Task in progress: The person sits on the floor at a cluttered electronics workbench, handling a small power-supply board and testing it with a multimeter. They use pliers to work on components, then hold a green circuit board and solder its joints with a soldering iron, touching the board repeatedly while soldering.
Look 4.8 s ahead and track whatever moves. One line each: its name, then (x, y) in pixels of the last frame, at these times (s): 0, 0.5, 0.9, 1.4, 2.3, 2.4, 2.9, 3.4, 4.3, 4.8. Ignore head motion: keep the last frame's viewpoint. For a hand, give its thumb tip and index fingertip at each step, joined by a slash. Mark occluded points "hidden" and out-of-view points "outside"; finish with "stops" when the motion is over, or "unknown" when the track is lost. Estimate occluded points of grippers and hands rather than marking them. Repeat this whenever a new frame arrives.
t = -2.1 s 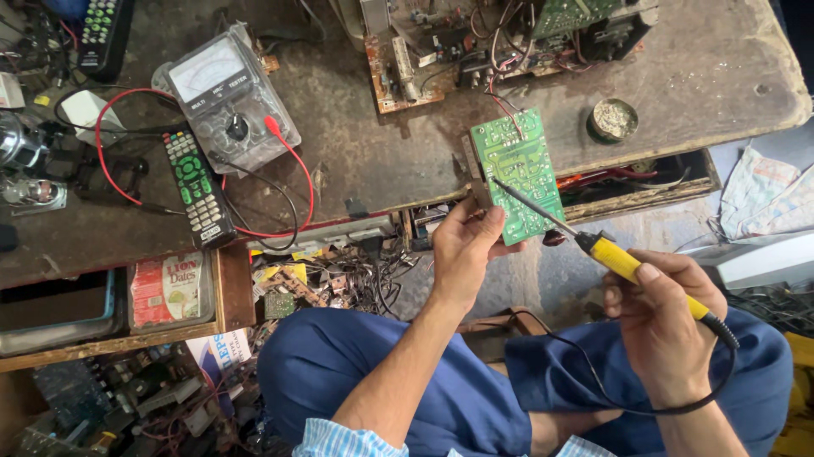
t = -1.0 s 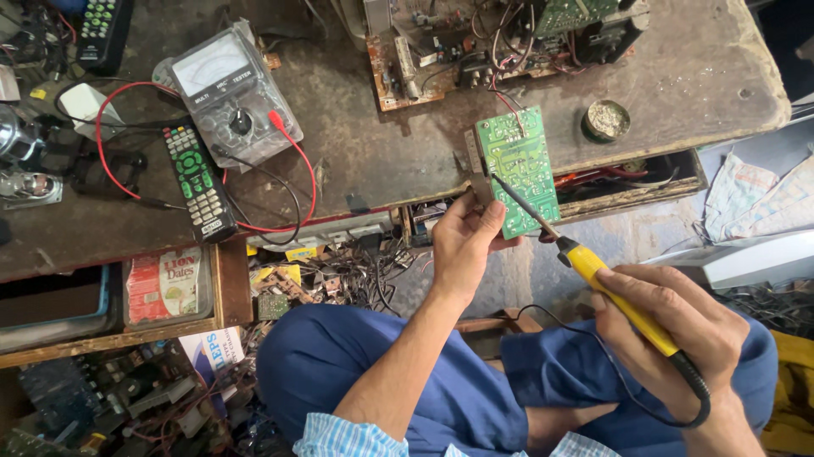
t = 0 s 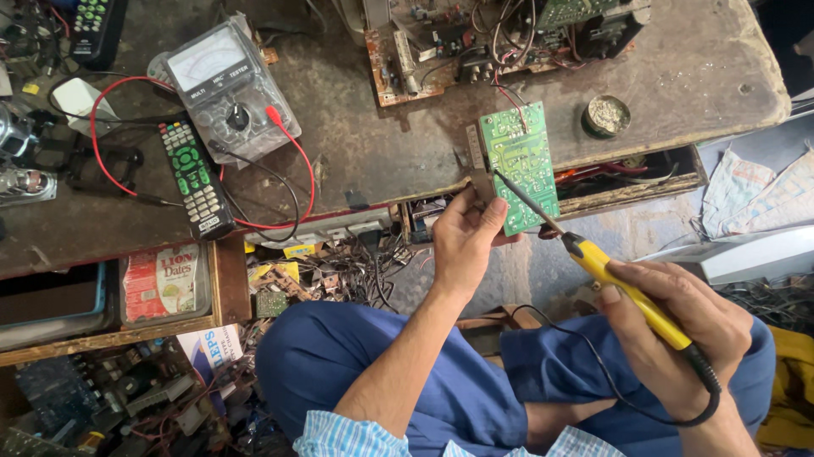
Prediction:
yellow soldering iron: (598, 264) (587, 274) (658, 279) (648, 295) (638, 297) (638, 298) (646, 304) (633, 303) (630, 304) (742, 311)
right hand: (609, 283)/(623, 263) (592, 306)/(604, 283) (660, 308)/(679, 290) (651, 318)/(662, 300) (671, 310)/(647, 302) (669, 312)/(648, 305) (651, 329)/(663, 316) (630, 332)/(642, 309) (625, 333)/(635, 310) (733, 347)/(750, 331)

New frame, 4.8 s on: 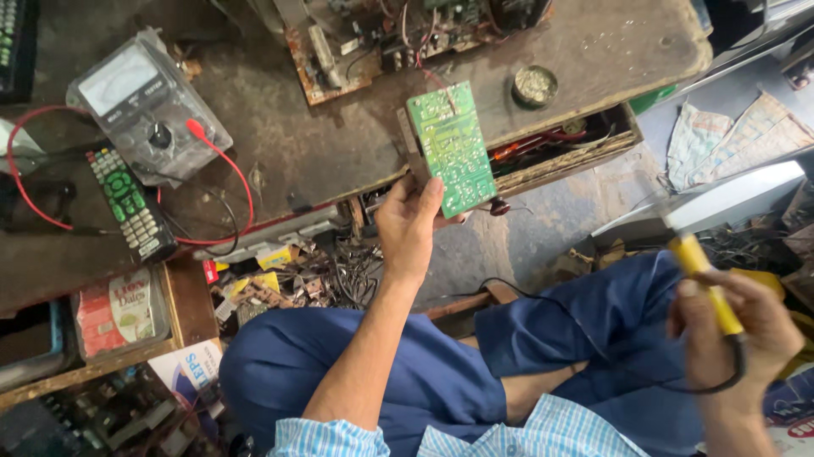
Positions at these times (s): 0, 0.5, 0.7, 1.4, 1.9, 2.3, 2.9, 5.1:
green circuit board: (450, 150) (447, 154) (449, 157) (451, 166) (451, 167) (449, 166) (446, 162) (425, 145)
yellow soldering iron: (692, 258) (705, 203) (594, 200) hidden hidden hidden hidden hidden
left hand: (435, 183)/(440, 169) (430, 184)/(441, 176) (430, 186)/(440, 173) (432, 196)/(439, 187) (433, 199)/(440, 191) (429, 198)/(438, 186) (428, 192)/(438, 181) (404, 149)/(421, 142)
right hand: (688, 293)/(701, 276) (674, 204)/(732, 190) (570, 191)/(585, 181) (465, 183)/(484, 172) (435, 165)/(430, 158) (586, 186)/(626, 181) (557, 153)/(641, 123) unknown

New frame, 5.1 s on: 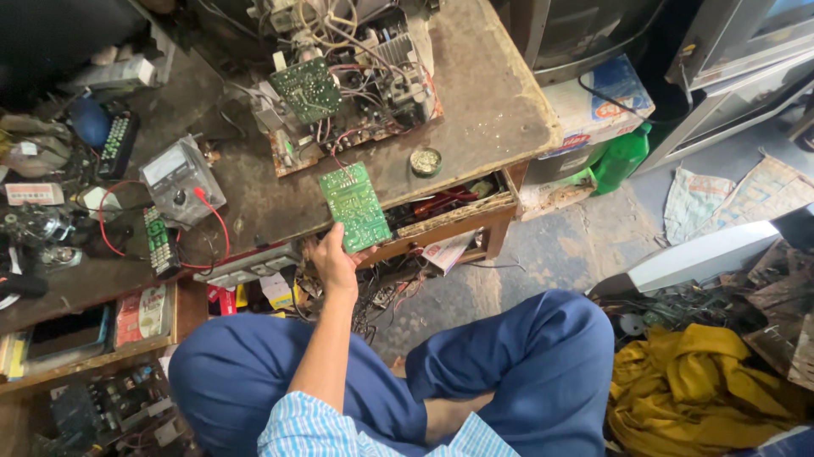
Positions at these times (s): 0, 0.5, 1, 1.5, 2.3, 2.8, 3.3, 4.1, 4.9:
green circuit board: (355, 207) (364, 208) (387, 213) (389, 224) (385, 217) (382, 216) (385, 218) (386, 219) (371, 220)
yellow soldering iron: hidden hidden hidden hidden (481, 292) (571, 182) (535, 191) (628, 152) (457, 218)
small round flux tin: (425, 161) (425, 161) (425, 161) (425, 161) (425, 161) (425, 161) (425, 161) (425, 161) (388, 180)
left hand: (336, 209)/(354, 205) (347, 215)/(367, 215) (370, 230)/(382, 229) (370, 243)/(380, 236) (371, 242)/(376, 231) (371, 242)/(374, 228) (371, 244)/(374, 233) (372, 246)/(376, 236) (362, 248)/(364, 235)

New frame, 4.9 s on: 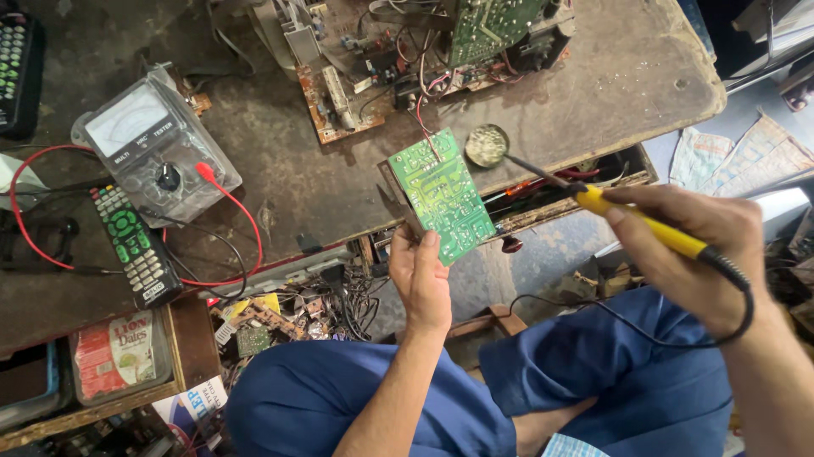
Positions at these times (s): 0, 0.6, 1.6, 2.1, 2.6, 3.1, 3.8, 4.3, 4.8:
yellow soldering iron: (616, 211) (652, 197) (642, 194) (659, 191) (770, 84) (776, 70) (774, 72) (772, 74) (759, 77)
small round flux tin: (486, 146) (509, 152) stops
right hand: (619, 209)/(617, 187) (661, 198)/(664, 181) (650, 188)/(650, 171) (680, 186)/(678, 174) (798, 71)/(792, 67) (805, 51)/(794, 57) (801, 50)/(792, 57) (798, 52)/(788, 54) (783, 58)/(778, 55)

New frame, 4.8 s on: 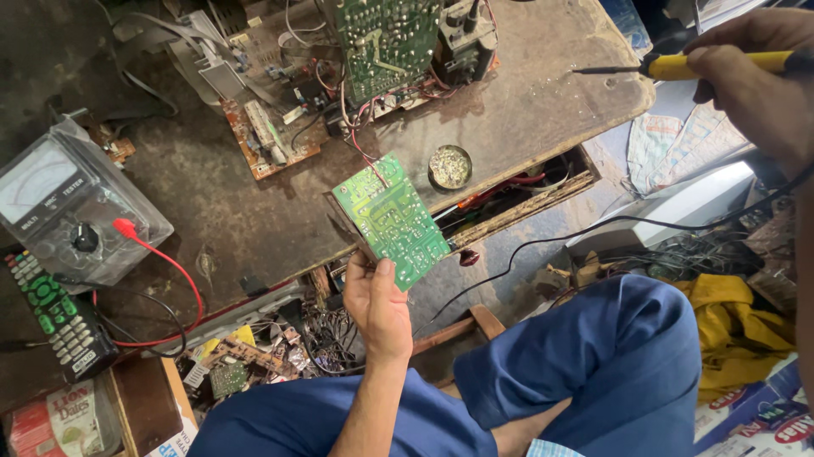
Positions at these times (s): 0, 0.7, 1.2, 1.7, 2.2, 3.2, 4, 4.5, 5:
green circuit board: (390, 221) (391, 222) (391, 221) (391, 221) (391, 220) (409, 205) (411, 206) (410, 206) (416, 202)
yellow soldering iron: (680, 67) (673, 68) (666, 72) (659, 75) (658, 81) (522, 242) (514, 235) (515, 239) (524, 287)
left hand: (384, 264)/(379, 241) (385, 264)/(381, 243) (386, 263)/(379, 242) (385, 264)/(380, 241) (386, 264)/(381, 241) (399, 243)/(398, 228) (400, 243)/(402, 232) (400, 243)/(402, 230) (414, 244)/(408, 230)
right hand: (699, 48)/(694, 45) (694, 47)/(686, 47) (684, 57)/(677, 56) (675, 59)/(670, 55) (683, 66)/(678, 63) (562, 245)/(543, 242) (547, 233)/(525, 233) (548, 238)/(528, 238) (555, 302)/(556, 284)

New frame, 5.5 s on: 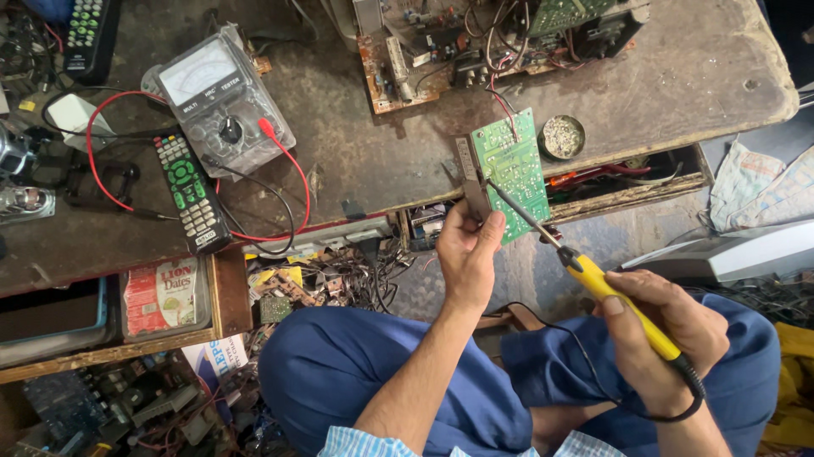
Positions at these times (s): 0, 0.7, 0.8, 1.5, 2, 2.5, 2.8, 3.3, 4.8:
yellow soldering iron: (589, 274) (576, 287) (580, 289) (576, 287) (598, 287) (620, 262) (605, 256) (600, 247) (608, 249)
right hand: (611, 292)/(618, 276) (590, 306)/(603, 289) (592, 307)/(607, 291) (587, 305)/(599, 289) (620, 305)/(626, 291) (661, 278)/(643, 267) (642, 270)/(624, 258) (640, 252)/(615, 249) (646, 258)/(624, 250)

